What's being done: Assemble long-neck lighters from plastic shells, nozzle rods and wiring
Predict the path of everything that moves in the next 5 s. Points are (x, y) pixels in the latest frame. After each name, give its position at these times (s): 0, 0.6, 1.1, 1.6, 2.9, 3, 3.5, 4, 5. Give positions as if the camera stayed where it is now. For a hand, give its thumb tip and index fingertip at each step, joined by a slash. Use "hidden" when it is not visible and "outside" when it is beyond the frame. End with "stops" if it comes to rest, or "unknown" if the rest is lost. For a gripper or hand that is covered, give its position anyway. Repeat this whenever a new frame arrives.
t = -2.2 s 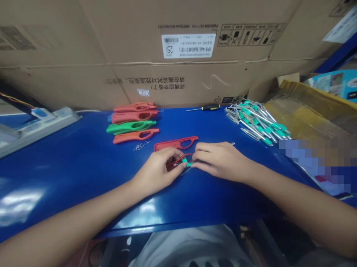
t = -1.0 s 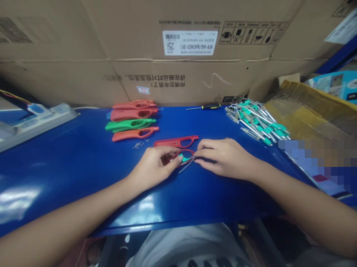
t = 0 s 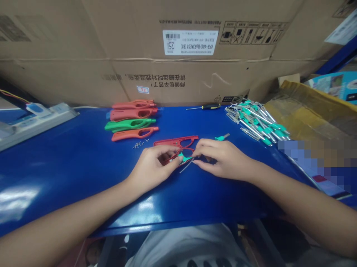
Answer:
red lighter shell half with green trigger: (180, 156) (180, 159) (182, 157) (182, 160) (181, 161) (181, 162) (186, 162) (184, 162) (188, 159)
metal nozzle rod with green collar: (219, 139) (225, 140) (229, 147) (211, 153) hidden hidden hidden hidden (226, 153)
left hand: (183, 159)/(182, 153) (184, 162)/(186, 154) (184, 163)/(187, 155) (182, 161)/(186, 154) (177, 170)/(183, 156) (177, 171)/(184, 157) (182, 167)/(190, 152) (181, 168)/(186, 162) (177, 167)/(185, 161)
right hand: (197, 162)/(193, 159) (191, 163)/(188, 146) (191, 163)/(186, 154) (205, 157)/(205, 157) (206, 159)/(210, 163) (208, 161)/(212, 167) (209, 162)/(213, 163) (209, 161)/(215, 164) (228, 121)/(229, 119)

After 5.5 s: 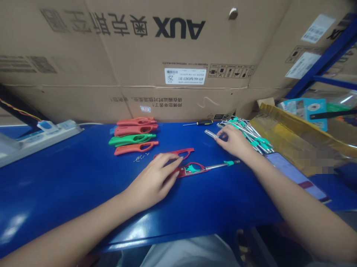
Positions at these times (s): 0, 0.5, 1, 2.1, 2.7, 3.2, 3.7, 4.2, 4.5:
metal nozzle rod with green collar: (223, 165) (234, 161) (228, 162) (232, 162) stops
small silver metal cylinder: (211, 134) (181, 169) (171, 157) (176, 170) (176, 170) (177, 170) (177, 170) (176, 170) (174, 171)
left hand: (176, 174)/(186, 162) (182, 172)/(187, 169) (174, 158)/(175, 161) (181, 169)/(183, 176) (183, 170)/(184, 176) (184, 170)/(185, 176) (184, 170)/(186, 176) stops
right hand: (217, 137)/(219, 137) (191, 173)/(186, 166) (192, 176)/(191, 176) (189, 170)/(189, 171) (189, 170)/(189, 171) (188, 169)/(189, 171) (188, 170)/(188, 172) (189, 168)/(190, 169) (188, 168)/(190, 169)

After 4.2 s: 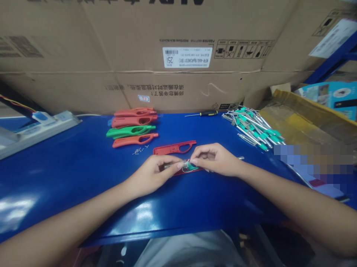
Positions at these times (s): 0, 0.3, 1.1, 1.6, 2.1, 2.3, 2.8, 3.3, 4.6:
left hand: (185, 166)/(190, 168) (185, 165)/(189, 169) (185, 165)/(190, 168) (185, 164)/(188, 167) (186, 165)/(189, 171) (186, 166)/(190, 168) (186, 166)/(188, 166) (178, 170)/(178, 171) (174, 171)/(175, 172)
right hand: (190, 163)/(192, 164) (190, 163)/(192, 163) (190, 161)/(191, 163) (189, 162)/(191, 163) (188, 163)/(190, 164) (189, 162)/(191, 163) (187, 160)/(189, 162) (190, 152)/(191, 157) (190, 157)/(189, 159)

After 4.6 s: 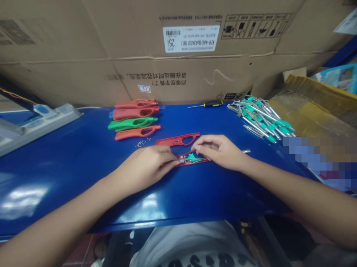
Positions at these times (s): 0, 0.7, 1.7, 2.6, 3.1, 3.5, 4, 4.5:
metal nozzle rod with green collar: (244, 151) (244, 151) (244, 152) (249, 151) (249, 151) (239, 153) (228, 155) (219, 156)
left hand: (178, 164)/(178, 164) (181, 163)/(180, 162) (178, 165)/(179, 163) (183, 165)/(195, 163) (182, 166)/(194, 163) (182, 166)/(196, 163) (181, 166)/(196, 163) (180, 163)/(185, 156)
right hand: (194, 149)/(193, 151) (194, 150)/(192, 152) (193, 149)/(193, 152) (202, 163)/(198, 162) (202, 159)/(200, 160) (205, 160)/(202, 161) (204, 159)/(202, 163) (212, 147)/(206, 148)

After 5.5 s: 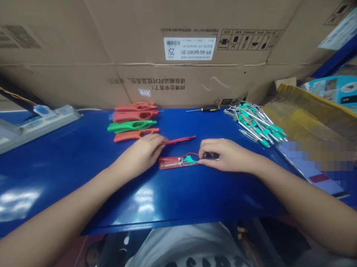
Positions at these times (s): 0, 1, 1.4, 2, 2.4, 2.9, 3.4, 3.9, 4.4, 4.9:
red lighter shell half with green trigger: (182, 161) (183, 163) (183, 164) (183, 158) (185, 154) (183, 165) (185, 162) (184, 158) (174, 147) (177, 155)
red lighter shell cover half: (175, 141) (183, 160) (183, 160) (183, 155) (185, 151) (183, 162) (185, 159) (184, 155) (174, 145) (177, 152)
metal nozzle rod with green collar: (213, 158) hidden hidden hidden (246, 144) (237, 146) (245, 153) (241, 144) (210, 137) (203, 147)
left hand: (165, 145)/(169, 144) (175, 168)/(177, 162) (175, 168)/(176, 161) (178, 161)/(179, 158) (179, 160)/(179, 152) (183, 170)/(178, 165) (183, 166)/(179, 162) (181, 164)/(182, 156) (172, 154)/(169, 150) (178, 159)/(179, 154)
right hand: (200, 161)/(201, 159) (195, 165)/(190, 155) (195, 166)/(190, 155) (196, 159)/(196, 156) (198, 151)/(198, 150) (194, 165)/(190, 162) (192, 164)/(197, 161) (195, 159)/(197, 154) (215, 138)/(212, 137) (202, 151)/(198, 147)

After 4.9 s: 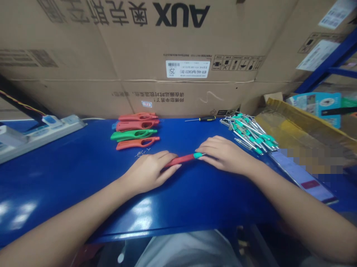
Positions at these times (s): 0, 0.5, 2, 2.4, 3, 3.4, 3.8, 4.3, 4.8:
red lighter shell half with green trigger: (177, 162) (177, 167) (186, 170) (188, 169) (187, 170) (188, 168) stops
red lighter shell cover half: (177, 160) (176, 163) (186, 167) (188, 166) (187, 167) (188, 165) stops
metal nozzle rod with green collar: (201, 155) (200, 160) (226, 159) (219, 158) (234, 154) (213, 158) hidden hidden hidden
black and yellow screwdriver: (202, 119) (202, 119) (201, 120) (179, 127) (167, 144) (179, 140) (200, 145) (199, 148) (200, 148)
tiny silver screw: hidden hidden hidden hidden hidden (155, 146) (180, 159) (178, 165) (178, 165)
left hand: (178, 167)/(178, 162) (179, 166)/(171, 177) (176, 174)/(182, 163) (179, 176)/(183, 165) (179, 176)/(183, 166) (182, 176)/(186, 162) (182, 168)/(182, 152) (181, 168)/(182, 167) (181, 168)/(182, 167)
right hand: (200, 159)/(197, 155) (198, 162)/(196, 161) (209, 122)/(206, 118) (191, 121)/(188, 124) (178, 134)/(176, 139) (191, 128)/(191, 131) (209, 128)/(211, 135) (207, 132)/(207, 139) (209, 132)/(209, 139)

